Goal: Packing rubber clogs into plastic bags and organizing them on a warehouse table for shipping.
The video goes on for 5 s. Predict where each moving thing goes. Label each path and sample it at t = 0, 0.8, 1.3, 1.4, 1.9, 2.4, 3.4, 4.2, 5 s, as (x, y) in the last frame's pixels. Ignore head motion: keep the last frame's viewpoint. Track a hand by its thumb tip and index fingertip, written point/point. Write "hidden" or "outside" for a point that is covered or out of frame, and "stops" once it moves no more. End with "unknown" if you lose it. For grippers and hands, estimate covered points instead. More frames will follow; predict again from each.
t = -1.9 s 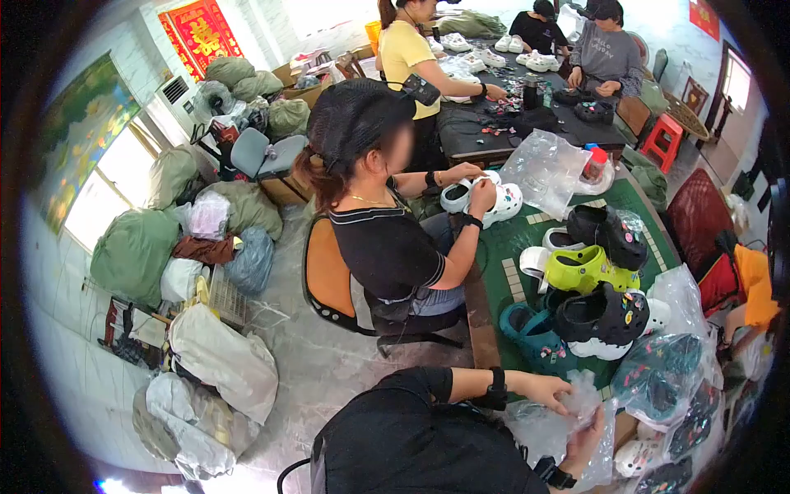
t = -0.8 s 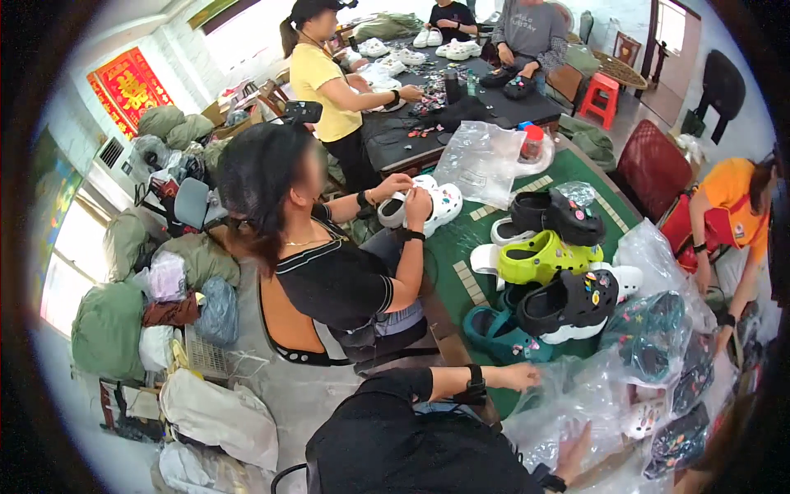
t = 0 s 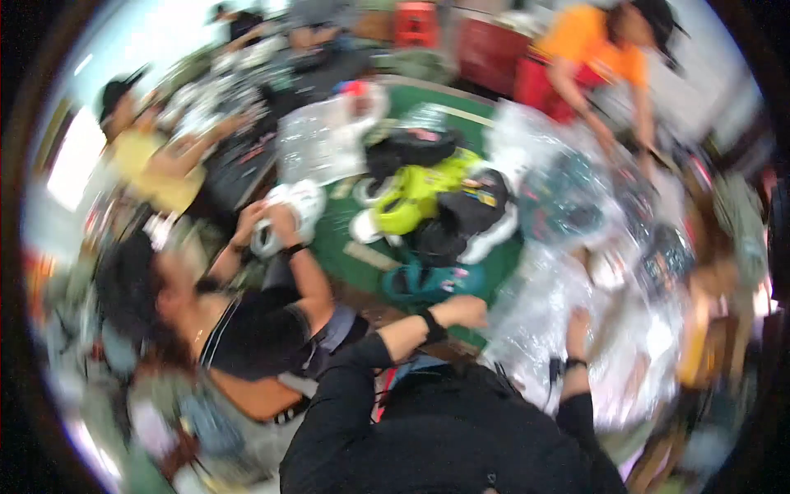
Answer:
clear plastic bag: (537, 319) (534, 327) (516, 316) (509, 310) (540, 319) stops
pair of white clogs with charms: (291, 212) (291, 212) (291, 212) (291, 212) (291, 212) (291, 212) (441, 144) (440, 144) (499, 189)
left hand: (484, 326)/(474, 322) (516, 328)/(524, 305) (487, 309)/(503, 289) (480, 305)/(492, 284) (492, 268)/(499, 257) (452, 147)/(438, 124) (451, 172)/(435, 143) (452, 152)/(459, 138) (506, 223)/(534, 221)
right hand: (573, 312)/(574, 310) (579, 350)/(582, 354) (549, 345)/(554, 344) (545, 337)/(548, 337) (570, 340)/(587, 342) (508, 298)/(530, 284) (467, 243)/(497, 216) (496, 302)/(515, 287) (513, 320)/(596, 272)

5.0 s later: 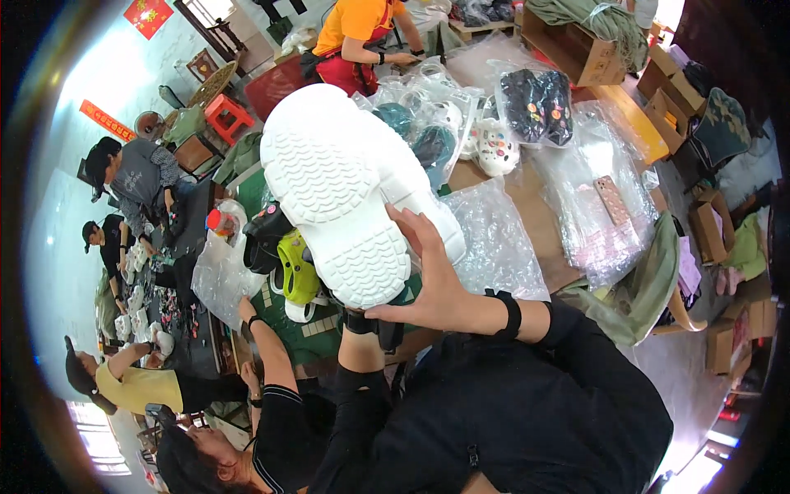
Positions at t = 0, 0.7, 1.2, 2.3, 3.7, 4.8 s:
frosted plastic bag: (223, 277) (223, 277) (223, 277) (419, 236) (351, 224) (474, 249)
pair of white clogs with charms: (352, 198) (384, 190) (428, 183) (515, 248) (549, 224) (544, 238)
left hand: (334, 240)/(358, 212) (393, 224)/(413, 200) unknown

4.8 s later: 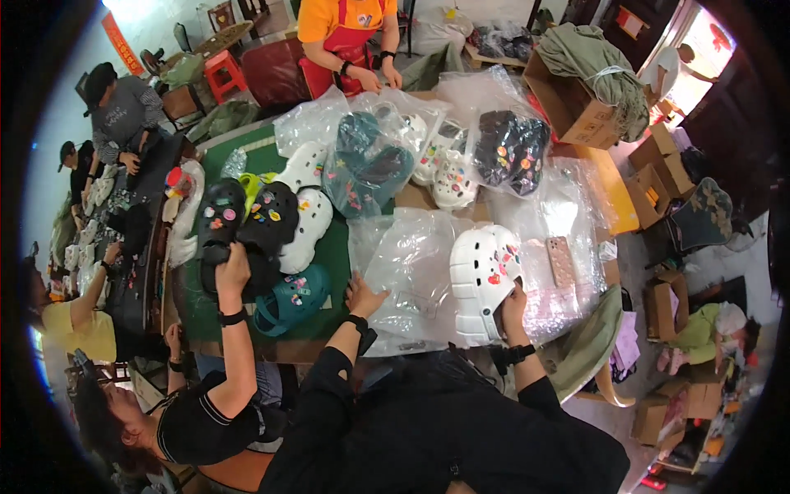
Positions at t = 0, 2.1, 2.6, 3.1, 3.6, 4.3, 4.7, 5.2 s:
frosted plastic bag: (413, 272) (404, 242) (408, 248) (402, 251) (397, 240) (410, 234) (400, 238) (402, 241)
pair of white clogs with charms: (485, 280) (477, 321) (481, 321) (476, 318) (450, 313) (448, 318) (454, 310) (448, 300)
left hand: (390, 291)/(354, 270) (403, 276)/(396, 275) (416, 298)/(408, 300) (401, 309)/(413, 302) (401, 305)/(410, 292) (413, 284)/(433, 260) (405, 299)/(433, 280) (407, 310)/(426, 291)
right hand: (501, 288)/(504, 278) (490, 336)/(496, 322) (495, 337)/(497, 330) (488, 334)/(492, 323) (467, 326)/(470, 315) (463, 325)/(464, 315) (472, 315)/(477, 309) (456, 308)/(466, 302)

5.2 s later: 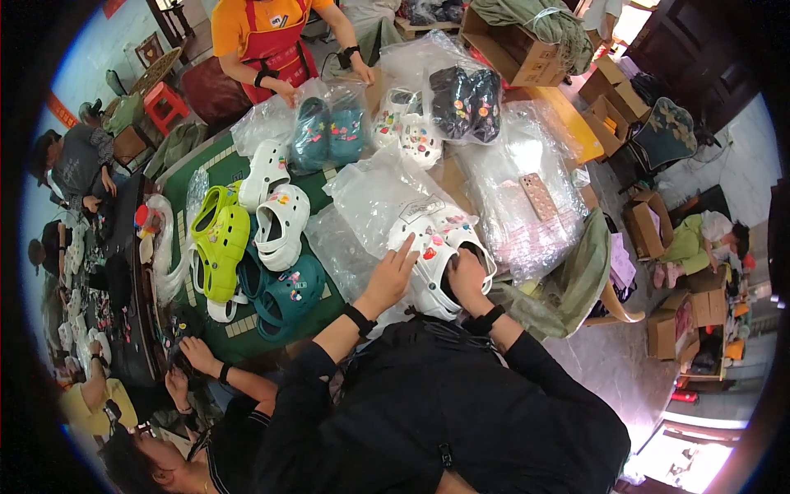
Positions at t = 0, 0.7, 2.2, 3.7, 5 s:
frosted plastic bag: (389, 200) (378, 190) (365, 215) (388, 210) (384, 217)
pair of white clogs with charms: (441, 257) (426, 245) (399, 253) (384, 196) (376, 224)
left hand: (405, 275)/(419, 251) (407, 256)/(424, 234) (377, 293)/(369, 286) (319, 218)/(326, 228) (429, 202)/(423, 226)
right hand: (451, 262)/(458, 254) (432, 260)/(437, 253) (444, 242)/(438, 228) (441, 165)/(443, 178) (395, 244)/(390, 218)

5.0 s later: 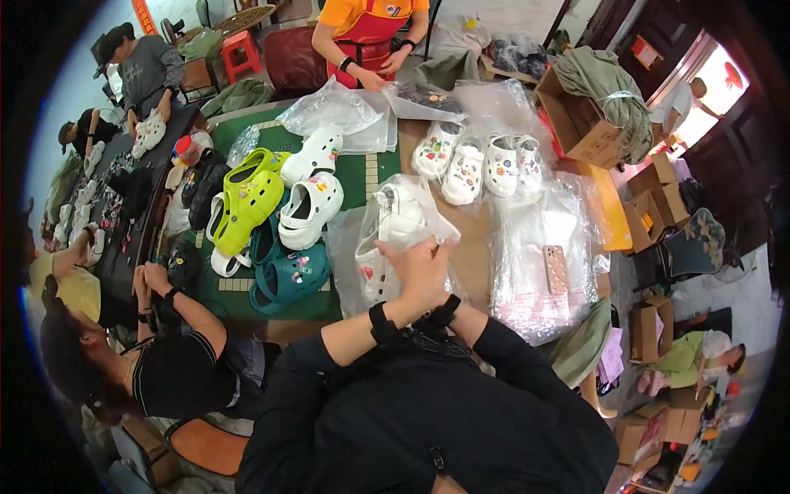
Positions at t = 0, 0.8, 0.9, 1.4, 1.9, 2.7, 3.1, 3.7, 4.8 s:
frosted plastic bag: (405, 237) (428, 252) (426, 248) (397, 192) (400, 147) (384, 147) stops
pair of white clogs with charms: (395, 241) (418, 249) (417, 246) (389, 192) (395, 148) (383, 148) stops
black clog with yellow charms: hidden hidden hidden hidden hidden (161, 259) (161, 259) (279, 202) (400, 204)
black clog with pink and green charms: hidden hidden hidden hidden hidden (137, 279) (137, 279) (137, 279) (318, 204)
left hand: (451, 238)/(438, 258) (371, 306)/(370, 297) (370, 311)/(374, 295) (371, 313)/(375, 298) (376, 309)/(379, 293) (294, 235)/(292, 220) (300, 237)/(298, 220) (246, 217)/(233, 195) (373, 212)/(381, 192)
right hand: (406, 266)/(410, 240) (479, 246)/(474, 240) (479, 244)/(473, 239) (458, 182)/(453, 177) (443, 138)/(450, 135) (407, 302)/(399, 286) (405, 312)/(400, 295) (412, 319)/(409, 299) (405, 245)/(424, 217)

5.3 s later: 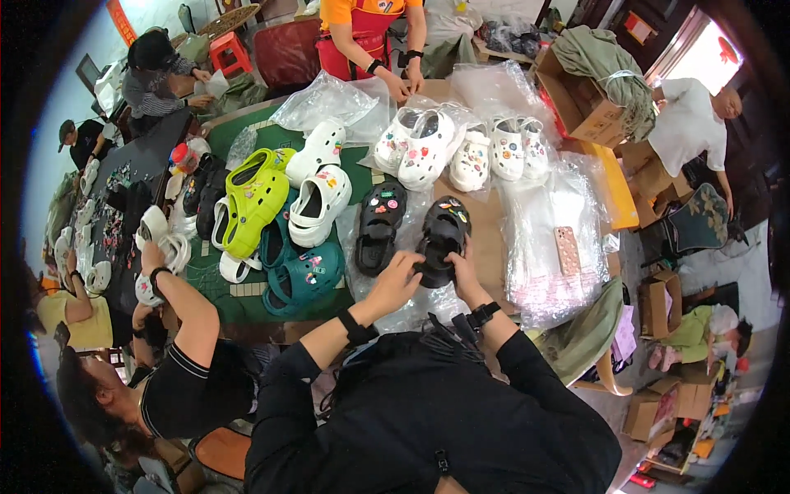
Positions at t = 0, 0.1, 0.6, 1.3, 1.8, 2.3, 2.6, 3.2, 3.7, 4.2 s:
clear plastic bag: (405, 253) (405, 253) (405, 253) (405, 253) (405, 253) (417, 253) (427, 241) (412, 214) (426, 221) (428, 225)
black clog with yellow charms: (443, 237) (447, 242) (421, 241) (420, 234) (447, 226) (510, 270) (501, 290) (463, 273) (470, 279) (464, 283)
black clog with pink and green charms: (380, 225) (380, 225) (380, 225) (379, 225) (411, 230) (489, 267) (477, 297) (436, 309) (446, 305) (444, 310)
left hand: (420, 280)/(424, 256) (406, 295)/(408, 274) (394, 323)/(403, 312) (396, 320)/(405, 310) (396, 326)/(403, 307) (400, 306)/(401, 286) (390, 242)/(394, 239) (355, 196)/(357, 193) (393, 220)/(385, 205) (396, 216)/(398, 222)
right hand: (448, 257)/(464, 232) (448, 264)/(464, 234) (426, 266)/(441, 243) (384, 248)/(392, 240) (435, 239)/(442, 229) (510, 290)/(510, 286) (509, 314)/(510, 302) (480, 320)/(476, 296) (486, 317)/(487, 299) (484, 318)/(481, 303)

